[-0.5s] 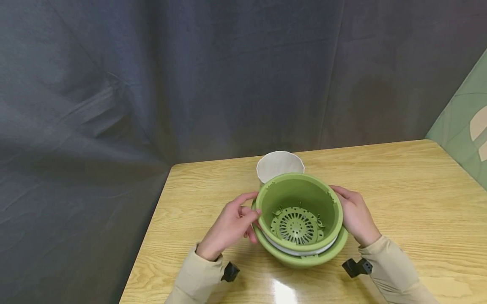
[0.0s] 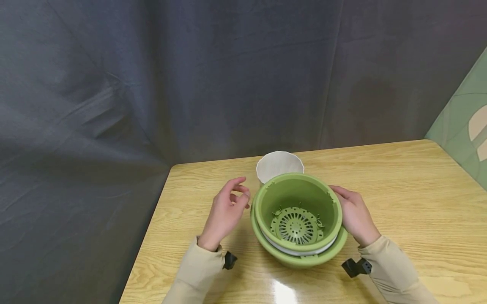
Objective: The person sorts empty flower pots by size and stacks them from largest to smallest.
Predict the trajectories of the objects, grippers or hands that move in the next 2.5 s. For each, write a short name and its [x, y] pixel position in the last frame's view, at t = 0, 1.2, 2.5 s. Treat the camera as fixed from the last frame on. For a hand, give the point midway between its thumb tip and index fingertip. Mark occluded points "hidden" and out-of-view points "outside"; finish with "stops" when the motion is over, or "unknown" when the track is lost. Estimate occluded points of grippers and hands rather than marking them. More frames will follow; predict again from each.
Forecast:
left hand: [253, 186] [231, 166] [249, 166]

